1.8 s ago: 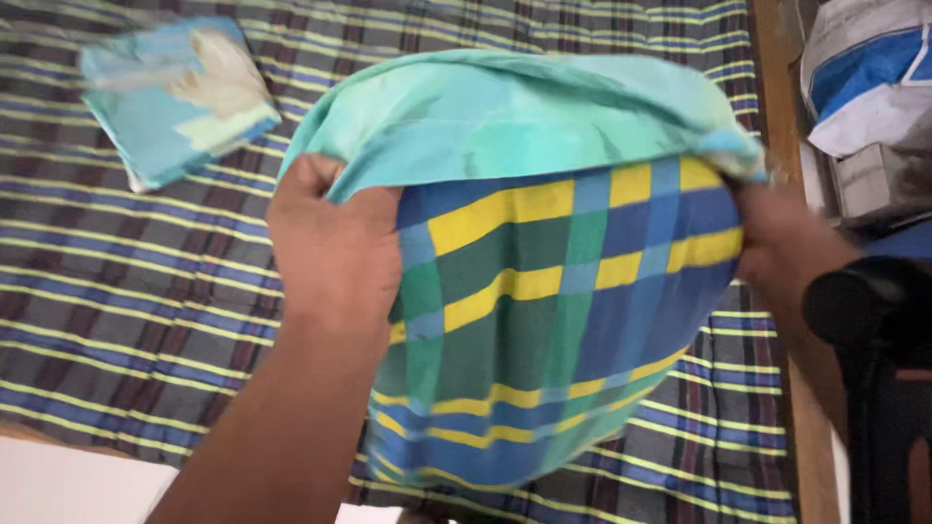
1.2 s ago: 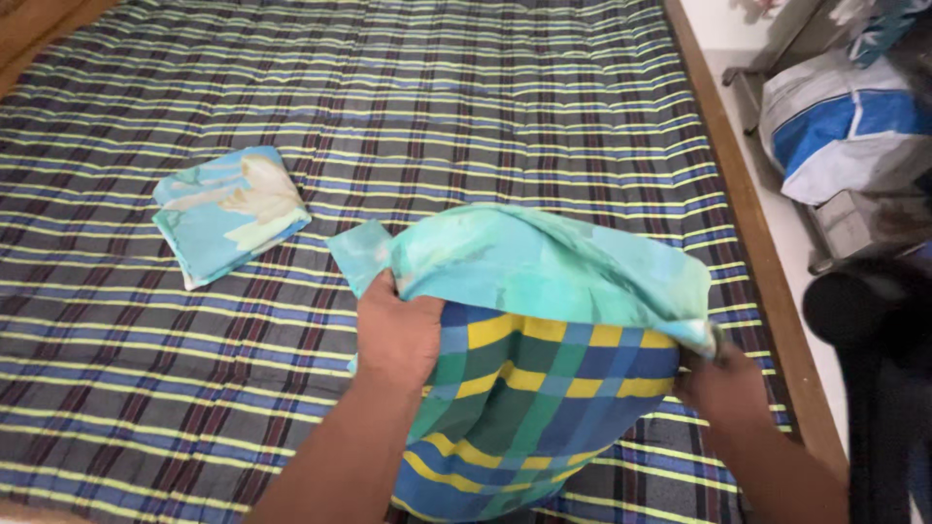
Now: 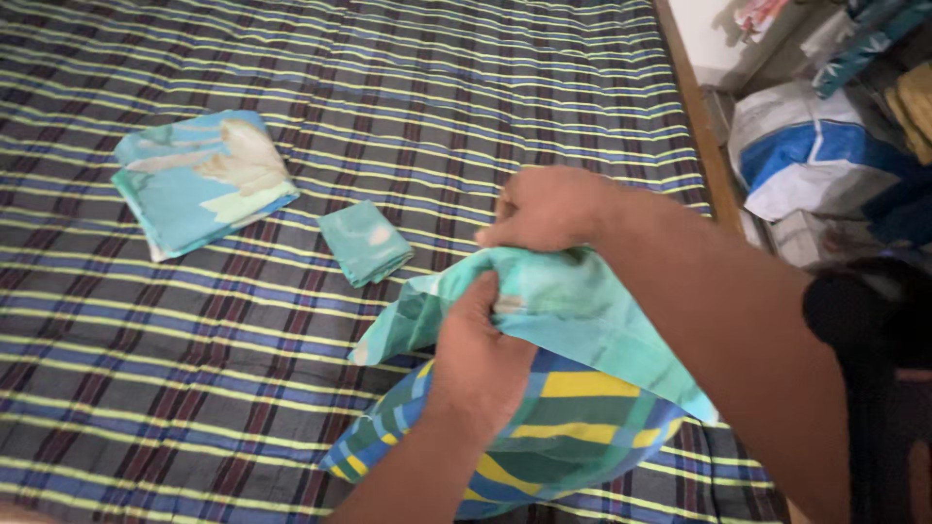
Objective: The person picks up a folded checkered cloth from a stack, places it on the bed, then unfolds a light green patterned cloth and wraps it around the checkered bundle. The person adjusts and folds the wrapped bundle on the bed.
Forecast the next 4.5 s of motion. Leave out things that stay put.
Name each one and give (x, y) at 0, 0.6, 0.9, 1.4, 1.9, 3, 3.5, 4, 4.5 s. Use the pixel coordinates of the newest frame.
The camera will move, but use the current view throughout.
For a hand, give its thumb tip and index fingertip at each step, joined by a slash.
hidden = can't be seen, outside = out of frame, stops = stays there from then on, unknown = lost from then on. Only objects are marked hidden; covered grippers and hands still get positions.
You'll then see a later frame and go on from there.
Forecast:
blue, green and yellow checkered pillow: (546, 422) (551, 422) (528, 434) (532, 430) (520, 434) (542, 385) (513, 380) (288, 393) (342, 417)
light green patterned pillowcase: (561, 313) (570, 253) (592, 258) (592, 273) (572, 275) (562, 165) (552, 123) (547, 314) (548, 382)
left hand: (537, 307)/(535, 283) (543, 302)/(530, 284) (531, 298)/(515, 266) (547, 317)/(528, 296) (542, 370)/(515, 332) (573, 219)/(565, 211) (540, 181)/(525, 174) (540, 343)/(544, 304) (574, 464)/(580, 436)
right hand: (487, 246)/(513, 231) (578, 151)/(602, 139) (537, 342)/(548, 284) (562, 331)/(548, 299) (569, 336)/(560, 316) (586, 262)/(566, 233) (568, 262)/(597, 232) (537, 420)/(548, 415) (533, 383)/(548, 336)

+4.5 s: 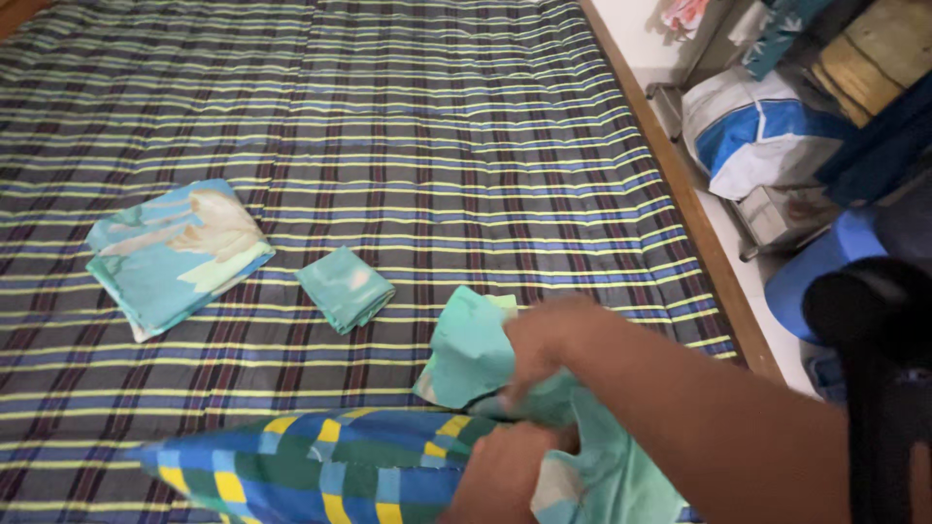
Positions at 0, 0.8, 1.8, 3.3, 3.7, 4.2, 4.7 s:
blue, green and yellow checkered pillow: (342, 466) (391, 423) (400, 418) (508, 387) (530, 425) (526, 422) (526, 406)
light green patterned pillowcase: (539, 400) (619, 343) (610, 333) (599, 296) (601, 287) (612, 291) (597, 286)
left hand: (574, 478)/(577, 449) (594, 384)/(570, 356) (573, 429)/(561, 397) (554, 423)/(504, 382) (568, 330)/(572, 303) (579, 310)/(568, 302) (588, 318)/(561, 312)
right hand: (525, 403)/(534, 354) (707, 304)/(726, 291) (559, 417)/(590, 415) (627, 312)/(621, 316) (605, 307)/(594, 317) (571, 354)/(590, 360) (492, 408)/(581, 406)

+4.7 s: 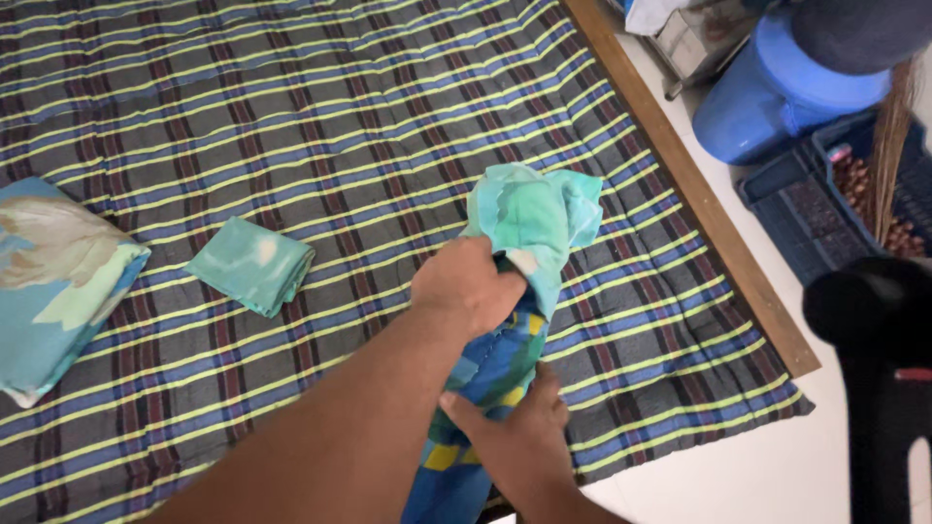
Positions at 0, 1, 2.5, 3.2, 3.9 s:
blue, green and yellow checkered pillow: (481, 386) (514, 440) (510, 456) (541, 470) (535, 465)
light green patterned pillowcase: (529, 221) (497, 211) (491, 223) (482, 263) (483, 253)
left hand: (526, 266)/(494, 262) (490, 252)/(463, 261) (495, 267)/(492, 248) (526, 357)/(506, 344) (509, 352)/(481, 310)
right hand: (444, 402)/(542, 356) (548, 380)/(537, 370) (467, 306)/(467, 267) (457, 307)/(448, 271) (523, 334)/(523, 305)

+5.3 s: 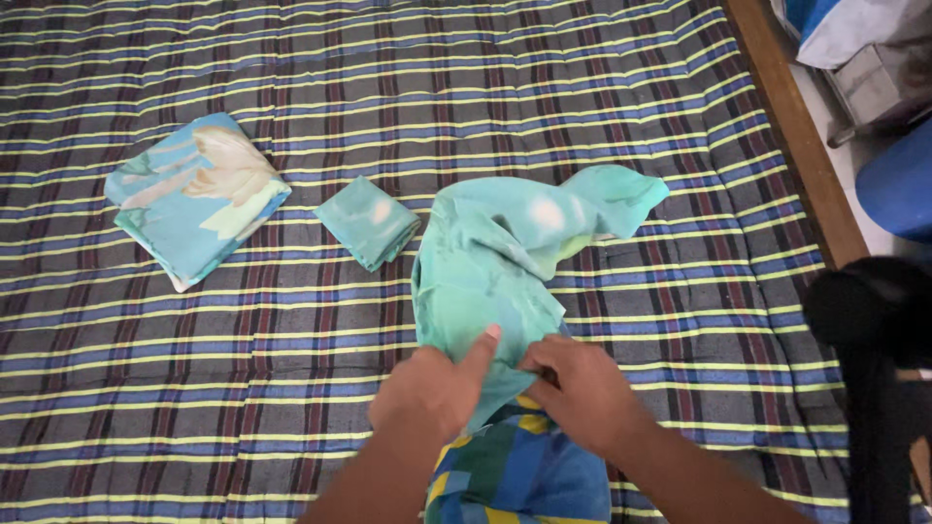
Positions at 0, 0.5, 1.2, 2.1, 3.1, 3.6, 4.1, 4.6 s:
blue, green and yellow checkered pillow: (517, 458) (516, 453) (537, 426) (571, 355) (576, 420) (598, 428) (568, 410) (544, 393)
light green patterned pillowcase: (502, 262) (473, 250) (498, 199) (507, 152) (512, 234) (487, 222) (487, 222) (486, 211)
left hand: (497, 327)/(442, 372) (508, 345)/(411, 350) (505, 303)/(499, 293) (408, 265)/(435, 276) (483, 363)/(485, 322) (664, 348)/(516, 291) (555, 362)/(512, 352) (512, 330)/(494, 343)
right hand: (530, 386)/(524, 364) (502, 438)/(476, 388) (563, 262)/(570, 239) (647, 160)/(636, 168) (602, 298)/(608, 301) (567, 271)/(581, 276) (554, 265)/(567, 270) (575, 207)/(576, 170)

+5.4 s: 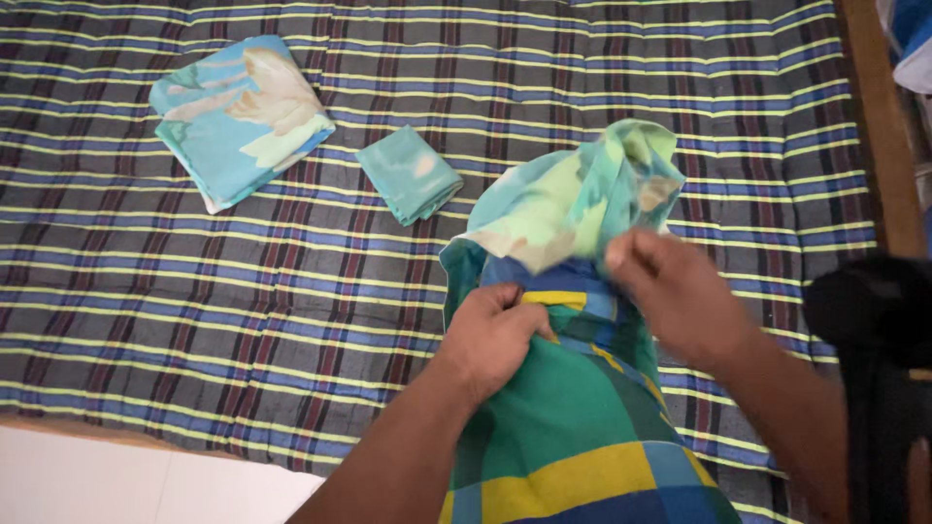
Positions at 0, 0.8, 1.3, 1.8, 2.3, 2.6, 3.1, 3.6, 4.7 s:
blue, green and yellow checkered pillow: (561, 400) (581, 421) (588, 432) (563, 439) (570, 470) stops
light green patterned pillowcase: (568, 204) (570, 224) (587, 261) (583, 261) (577, 267) (583, 272) (583, 266) (589, 272) (590, 282)
left hand: (546, 324)/(547, 327) (606, 363)/(592, 339) (584, 426)/(572, 401) (465, 388)/(427, 385) (471, 332)/(461, 342) (485, 338)/(470, 336) (535, 358)/(525, 339) (528, 345)/(529, 336) (477, 333)/(474, 336)
right hand: (621, 257)/(621, 271) (628, 289)/(629, 279) (647, 375)/(655, 373) (673, 377)/(677, 374) (668, 371)/(685, 364) (658, 350)/(673, 340) (622, 346)/(630, 329) (616, 333)/(616, 330) (664, 323)/(667, 324)

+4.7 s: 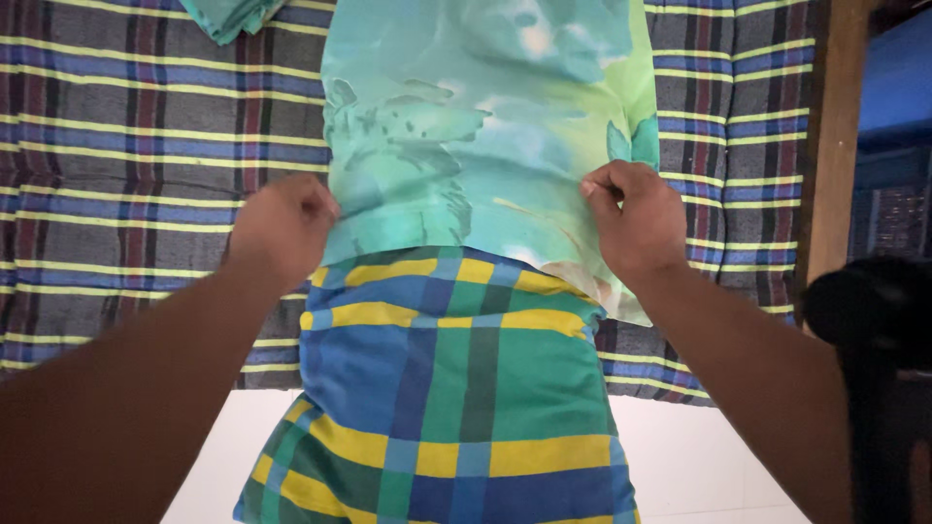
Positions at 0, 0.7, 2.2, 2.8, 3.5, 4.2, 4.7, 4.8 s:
light green patterned pillowcase: (488, 131) (486, 148) (484, 145) (483, 149) (496, 156) (484, 165) (490, 153) (490, 153)
left hand: (331, 214)/(331, 217) (345, 255)/(356, 234) (343, 204)/(332, 218) (336, 204)/(325, 215) (334, 202)/(319, 213) (324, 275)/(317, 279) (419, 201)/(401, 180) (426, 208)/(414, 190)
right hand: (586, 188)/(591, 189) (613, 208)/(614, 203) (579, 192)/(594, 182) (609, 193)/(637, 183) (626, 258)/(636, 273) (626, 273)/(633, 277) (593, 210)/(603, 183) (586, 205)/(591, 194)

